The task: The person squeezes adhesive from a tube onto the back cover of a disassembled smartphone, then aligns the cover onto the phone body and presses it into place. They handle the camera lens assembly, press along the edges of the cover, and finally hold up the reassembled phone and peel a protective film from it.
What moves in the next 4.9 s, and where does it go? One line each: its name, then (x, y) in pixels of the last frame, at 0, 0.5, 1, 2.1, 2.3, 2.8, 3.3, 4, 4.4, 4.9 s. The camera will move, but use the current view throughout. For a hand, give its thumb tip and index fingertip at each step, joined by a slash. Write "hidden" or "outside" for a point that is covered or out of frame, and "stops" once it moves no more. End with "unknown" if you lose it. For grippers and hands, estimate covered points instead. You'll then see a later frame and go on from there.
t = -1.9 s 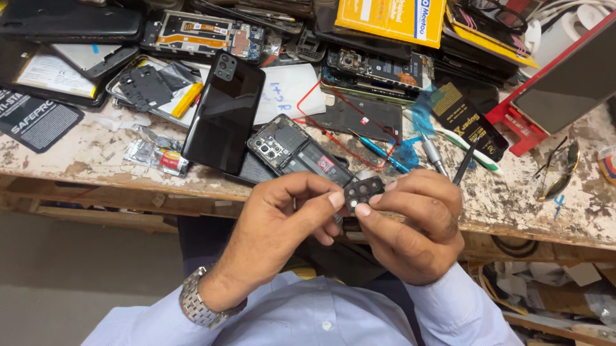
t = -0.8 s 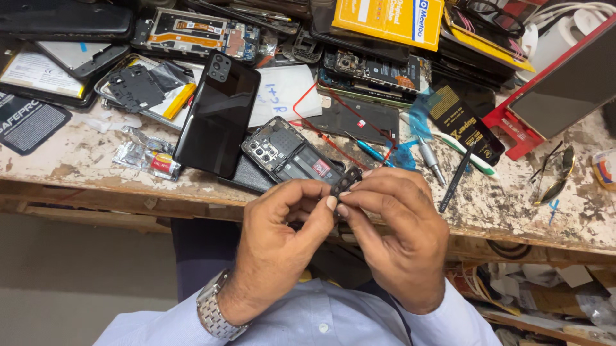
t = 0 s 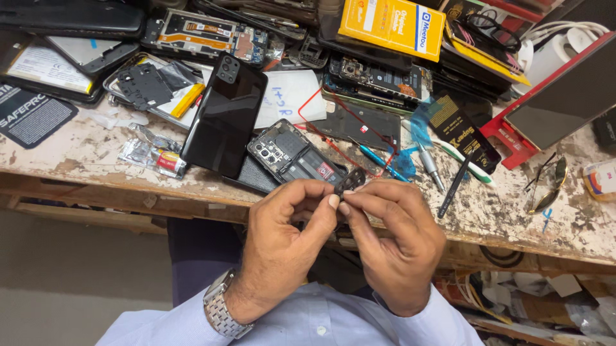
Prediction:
small black camera lens cover: (351, 182) (351, 183) (352, 189) (331, 174) (329, 172) (329, 174) (307, 158) (317, 160) (329, 177) (328, 186)
left hand: (333, 203)/(334, 195) (332, 204)/(331, 195) (335, 204)/(333, 196) (314, 188)/(313, 194) (314, 190)/(311, 194) (310, 187)/(307, 192) (289, 170)/(292, 176) (298, 170)/(301, 176) (303, 177)/(318, 173) (313, 189)/(316, 170)
right hand: (344, 205)/(353, 195) (346, 205)/(353, 196) (350, 208)/(357, 200) (326, 194)/(332, 185) (327, 196)/(333, 183) (328, 199)/(336, 193) (351, 129)/(354, 123) (369, 136)/(371, 124) (350, 182)/(359, 166) (341, 208)/(337, 177)

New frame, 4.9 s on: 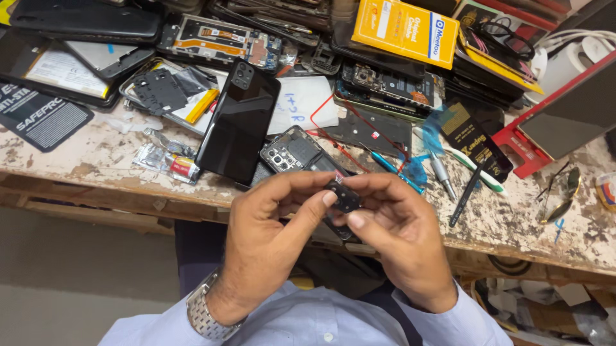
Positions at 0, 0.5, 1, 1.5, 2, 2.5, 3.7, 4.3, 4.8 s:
small black camera lens cover: (343, 195) (347, 203) (347, 207) (344, 202) (347, 200) (358, 196) (345, 118) (340, 123) (337, 128)
glossy black phone back cover: (239, 122) (239, 122) (239, 122) (239, 122) (239, 122) (239, 122) (239, 122) (239, 122) (260, 113)
left hand: (327, 198)/(330, 178) (330, 210)/(334, 197) (327, 213)/(331, 196) (328, 207)/(330, 214) (335, 201)/(333, 214) (344, 195)/(330, 209) (333, 104)/(319, 107) (320, 102)/(311, 103) (281, 115)/(239, 76)
right hand: (354, 217)/(350, 185) (348, 210)/(351, 199) (349, 218)/(365, 208) (353, 225)/(360, 214) (355, 219)/(354, 205) (363, 217)/(364, 204) (429, 195)/(437, 191) (421, 192)/(428, 187) (408, 197)/(413, 190)

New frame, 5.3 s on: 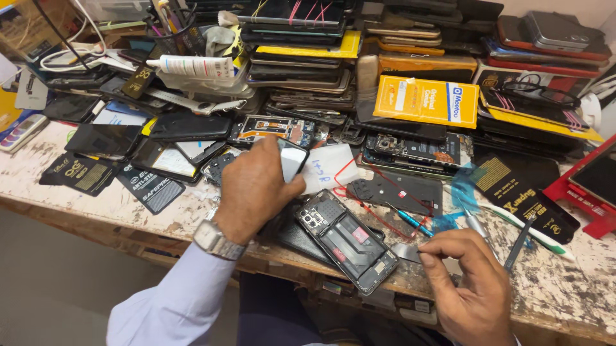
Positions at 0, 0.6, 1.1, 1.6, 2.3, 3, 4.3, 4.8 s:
glossy black phone back cover: (284, 173) (281, 258) (313, 284) (314, 283) (314, 291) (279, 285) (288, 297) (290, 297)
left hand: (303, 177)/(273, 152) (259, 218)/(318, 203) (300, 248)/(353, 243) (304, 251)/(355, 243) (305, 252)/(358, 254) (261, 246)/(321, 242) (278, 269)/(332, 250) (284, 263)/(334, 245)
right hand: (424, 256)/(428, 249) (398, 248)/(400, 239) (357, 253)/(358, 243) (358, 251)/(372, 224) (357, 257)/(361, 224) (385, 193)/(386, 186) (338, 250)/(343, 227) (337, 246)/(342, 227)

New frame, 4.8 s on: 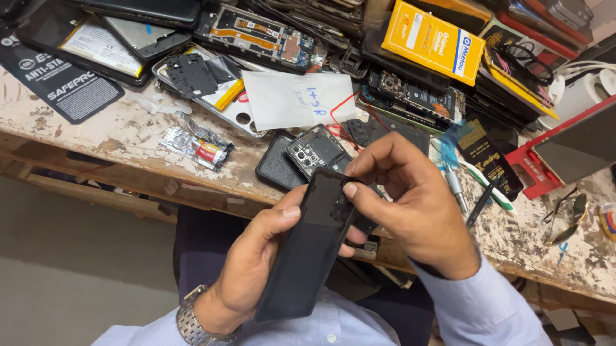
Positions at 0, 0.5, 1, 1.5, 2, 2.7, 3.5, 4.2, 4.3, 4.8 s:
glossy black phone back cover: (304, 245) (304, 245) (306, 248) (306, 248) (304, 248) (308, 250) (318, 247) (319, 249) (314, 250) (310, 251)
left hand: (293, 207)/(344, 189) (289, 204)/(344, 189) (289, 208)/(345, 186) (292, 212)/(342, 193) (277, 205)/(343, 202) (283, 208)/(343, 192) (301, 220)/(339, 196) (324, 215)/(327, 180) (322, 209)/(322, 185) (318, 205)/(316, 186)
right hand: (350, 190)/(358, 170) (351, 189)/(362, 168) (356, 193)/(358, 166) (350, 192)/(350, 170) (351, 193)/(350, 168) (352, 193)/(353, 164) (350, 199)/(353, 167) (337, 197)/(347, 169) (332, 201)/(342, 172) (331, 206)/(335, 173)

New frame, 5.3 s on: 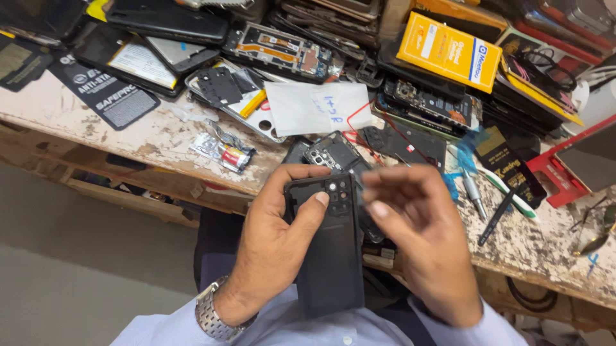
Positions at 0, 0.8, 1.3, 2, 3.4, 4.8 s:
glossy black phone back cover: (326, 245) (354, 239) (454, 173) (356, 182) (356, 183) (330, 187)
disassembled smartphone body: (339, 160) (339, 160) (339, 160) (339, 160) (343, 182) (345, 183)
left hand: (323, 197)/(327, 176) (330, 181)/(340, 163) (257, 161)/(281, 144) (262, 168)/(277, 150) (313, 165)/(313, 145) (319, 200)/(319, 173)
right hand: (377, 213)/(383, 186) (410, 247)/(345, 236) (511, 201)/(439, 180) (356, 221)/(368, 185) (350, 223)/(363, 186) (389, 222)/(385, 206)

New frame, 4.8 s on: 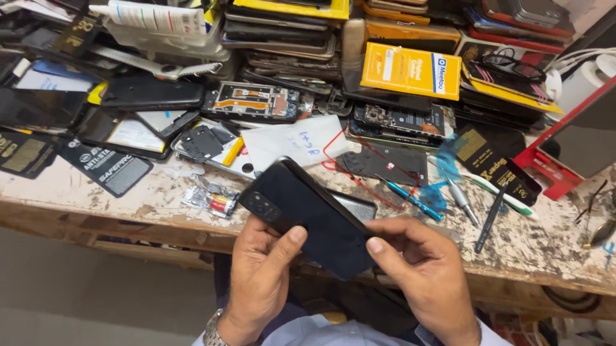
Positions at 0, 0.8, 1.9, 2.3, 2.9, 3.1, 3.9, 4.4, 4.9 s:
glossy black phone back cover: (310, 219) (302, 230) hidden hidden hidden hidden hidden hidden hidden
disassembled smartphone body: (314, 216) (306, 228) (293, 239) (287, 242) (241, 228) (203, 216) (268, 197) (284, 195) (304, 200)
left hand: (298, 234)/(297, 208) (293, 241)/(296, 217) (293, 237)/(297, 216) (288, 242)/(295, 220) (243, 219)/(246, 188) (199, 213)/(197, 191) (265, 196)/(267, 176) (282, 193)/(282, 175) (306, 195)/(298, 159)
right hand: (373, 243)/(369, 229) (344, 270)/(351, 244) (329, 253)/(329, 221) (320, 256)/(323, 221) (328, 226)/(327, 196) (318, 253)/(315, 233) (422, 171)/(421, 165) (421, 178)/(429, 168) (394, 171)/(393, 164)

